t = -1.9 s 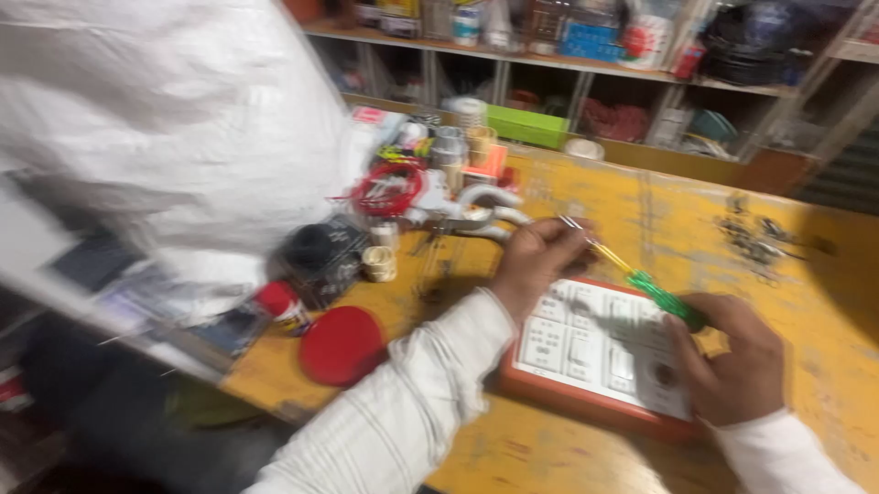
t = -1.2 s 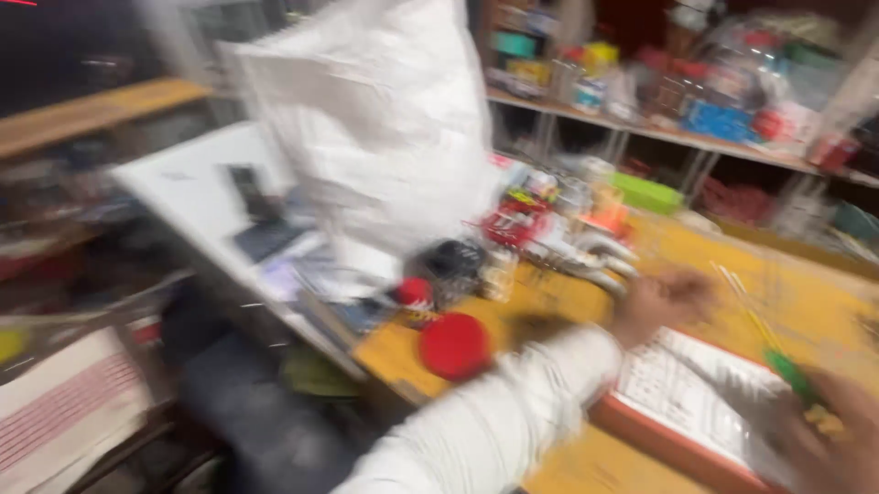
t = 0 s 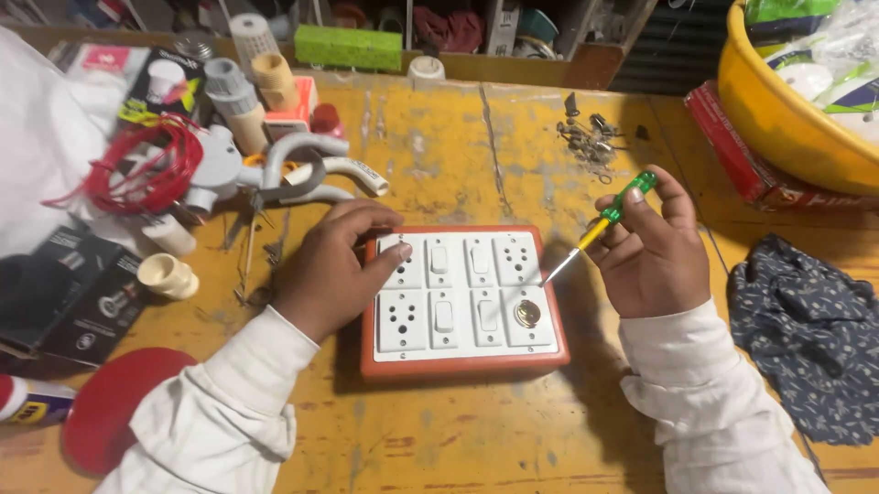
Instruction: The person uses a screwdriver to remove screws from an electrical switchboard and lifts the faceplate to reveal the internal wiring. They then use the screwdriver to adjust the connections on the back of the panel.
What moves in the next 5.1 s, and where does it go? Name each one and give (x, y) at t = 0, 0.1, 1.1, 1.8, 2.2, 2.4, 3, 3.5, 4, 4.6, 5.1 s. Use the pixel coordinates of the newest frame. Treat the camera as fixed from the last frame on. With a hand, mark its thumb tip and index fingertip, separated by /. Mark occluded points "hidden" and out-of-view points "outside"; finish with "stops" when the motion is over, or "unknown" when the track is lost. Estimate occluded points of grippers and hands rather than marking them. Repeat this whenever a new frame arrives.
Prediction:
green-handled screwdriver: (604, 222) (605, 222) (618, 258) (682, 275) (666, 274) (621, 314) (594, 330) (589, 329) (601, 332) (596, 320) (665, 293)
left hand: (404, 251)/(395, 226) (419, 254)/(409, 228) (435, 364)/(443, 236) (438, 336)/(441, 238) (460, 281)/(447, 234) (461, 280)/(446, 233) (441, 273)/(426, 231) (441, 270)/(425, 231) (445, 282)/(429, 230) (443, 361)/(455, 245) (445, 365)/(460, 241)
right hand: (638, 203)/(652, 176) (634, 203)/(652, 172) (623, 210)/(632, 184) (629, 225)/(687, 174) (652, 226)/(704, 181) (633, 263)/(702, 221) (608, 277)/(677, 223) (606, 276)/(673, 225) (597, 289)/(673, 231) (566, 276)/(618, 212) (608, 243)/(673, 191)

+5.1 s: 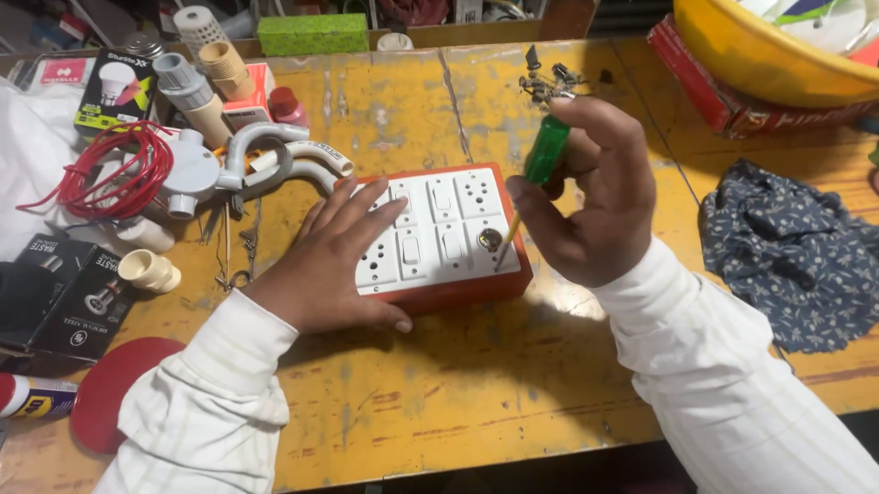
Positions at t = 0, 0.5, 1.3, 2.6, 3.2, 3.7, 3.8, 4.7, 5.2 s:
green-handled screwdriver: (530, 185) (548, 225) (560, 247) (560, 247) (560, 247) (560, 247) (560, 247) (560, 247) (546, 225)
left hand: (403, 327)/(400, 204) (401, 321)/(390, 200) (399, 321)/(393, 207) (429, 310)/(421, 197) (394, 318)/(381, 203) (454, 307)/(445, 196) (422, 310)/(411, 197) (412, 309)/(395, 188) (408, 319)/(390, 191)
right hand: (527, 173)/(569, 105) (533, 216)/(539, 186) (679, 133)/(671, 133) (723, 149)/(711, 130) (697, 154)/(690, 128) (716, 140)/(707, 105) (731, 133)/(721, 97) unknown

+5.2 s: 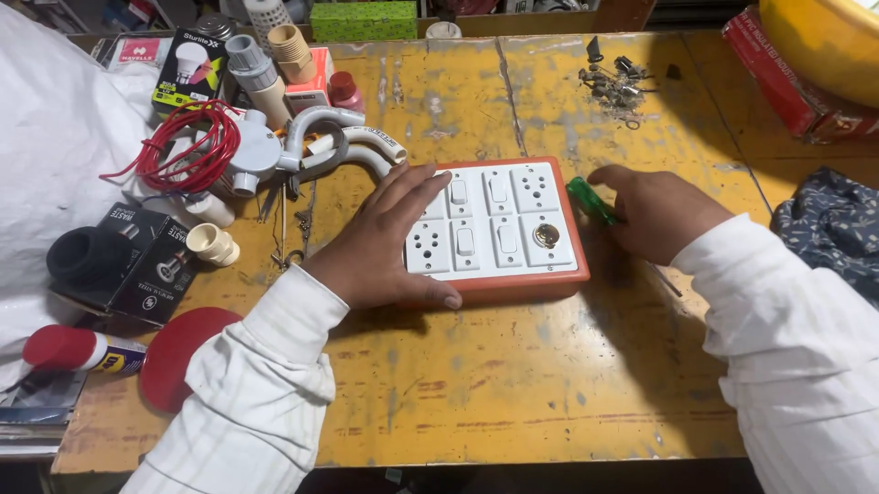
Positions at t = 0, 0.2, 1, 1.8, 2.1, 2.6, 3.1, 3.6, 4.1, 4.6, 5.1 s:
green-handled screwdriver: (608, 220) (624, 171) (568, 163) (568, 175) (567, 174) (524, 209) (501, 189) (502, 187) (485, 197) (480, 198) (487, 200)
left hand: (453, 306)/(443, 176) (456, 305)/(443, 176) (456, 301)/(444, 175) (457, 301)/(445, 176) (460, 297)/(447, 174) (497, 244)/(498, 229) (415, 175)/(416, 172) (419, 178)/(420, 176) (448, 199)/(449, 191) (441, 199)/(449, 190) (454, 206)/(455, 192)
right hand: (615, 217)/(598, 170) (624, 178)/(643, 86) (601, 205)/(676, 84) (604, 213)/(664, 93) (608, 209)/(677, 89) (574, 196)/(619, 157) (559, 202)/(583, 183) (554, 214)/(570, 196) (547, 221)/(550, 204) (547, 214)/(545, 200) (553, 204)/(544, 199)

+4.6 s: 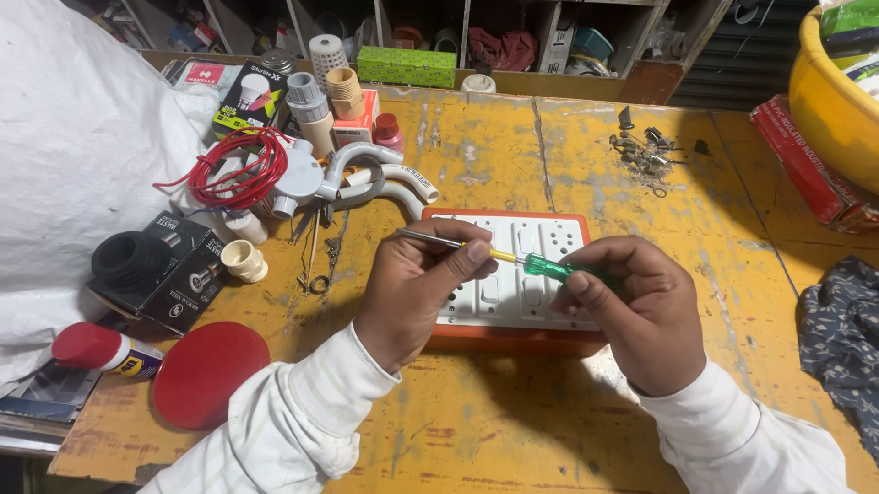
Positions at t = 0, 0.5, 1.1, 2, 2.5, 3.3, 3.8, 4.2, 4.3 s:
green-handled screwdriver: (529, 263) (536, 266) (699, 253) (623, 267) (620, 269) (625, 273) stops
left hand: (480, 252)/(487, 243) (491, 261)/(494, 247) (515, 294)/(520, 266) (590, 304)/(599, 295) (589, 307)/(602, 295) (587, 306)/(616, 294) (596, 313)/(613, 301) (616, 320)/(586, 300) (618, 320)/(587, 299)
right hand: (580, 278)/(578, 264) (586, 268)/(576, 261) (736, 214)/(793, 175) (627, 245)/(690, 197) (622, 256)/(690, 204) (644, 248)/(685, 202) (654, 264)/(661, 207) (648, 263)/(668, 215) (650, 263)/(679, 217)

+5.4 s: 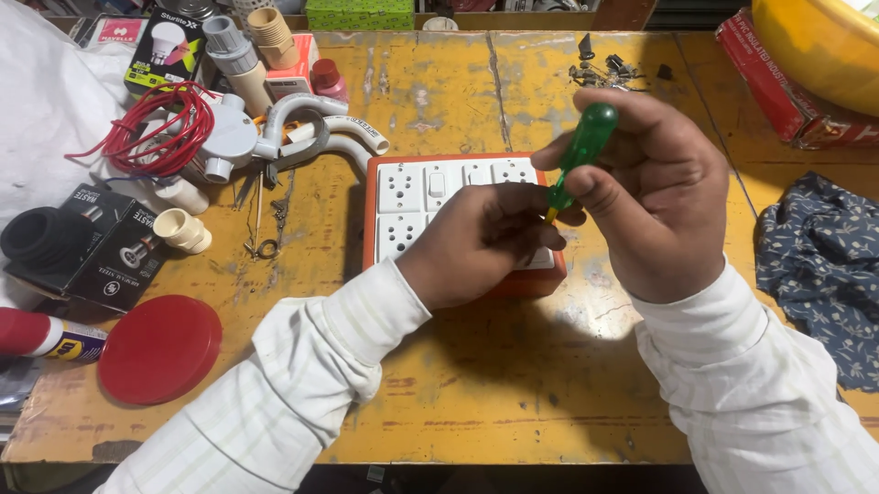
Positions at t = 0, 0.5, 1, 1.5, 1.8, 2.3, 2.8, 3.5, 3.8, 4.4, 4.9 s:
green-handled screwdriver: (562, 195) (550, 184) (601, 158) (725, 99) (641, 138) (565, 188) (563, 192) (558, 189) (554, 191) (557, 194) (562, 201)
left hand: (542, 240)/(567, 217) (555, 237)/(530, 224) (502, 259)/(530, 244) (520, 263)/(518, 256) (519, 250)/(528, 236) (528, 235)/(544, 214) (527, 236)/(544, 215) (525, 230)/(544, 213) (522, 232)/(545, 214) (524, 234)/(545, 216) (525, 243)/(554, 222)
right hand: (577, 174)/(589, 103) (548, 190)/(593, 154) (641, 117)/(668, 51) (781, 53)/(821, 3) (678, 97)/(719, 35) (579, 169)/(616, 81) (576, 166)/(611, 77) (568, 166)/(615, 74) (560, 171)/(616, 84) (564, 174)/(621, 91) (575, 178)/(611, 120)

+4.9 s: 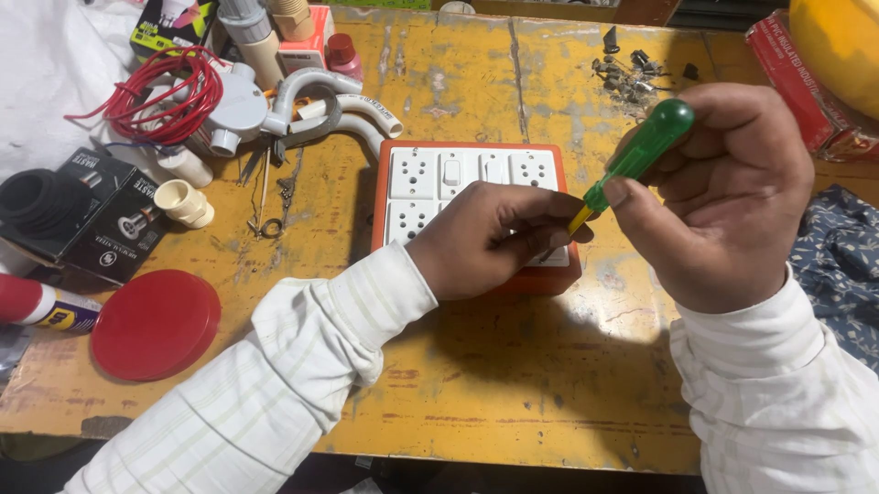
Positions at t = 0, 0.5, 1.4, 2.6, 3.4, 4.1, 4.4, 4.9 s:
green-handled screwdriver: (597, 199) (593, 194) (566, 185) (378, 107) (350, 107) (351, 105) (349, 109) (385, 92)
small faceplate screw: (541, 262) (541, 262) hidden (536, 255) (535, 252) (530, 245) (540, 224) (677, 140)
left hand: (550, 240)/(583, 221) (552, 233)/(582, 212) (571, 236)/(551, 213) (464, 140)/(409, 146) (431, 133)/(385, 142) (429, 129)/(386, 139) (425, 126)/(386, 137) (442, 139)/(423, 136)
right hand: (617, 175)/(666, 114) (621, 191)/(616, 124) (637, 179)/(617, 136) (544, 258)/(550, 250) (546, 255)/(554, 251) (543, 256)/(535, 245) (575, 228)/(565, 215) (671, 148)/(672, 134)

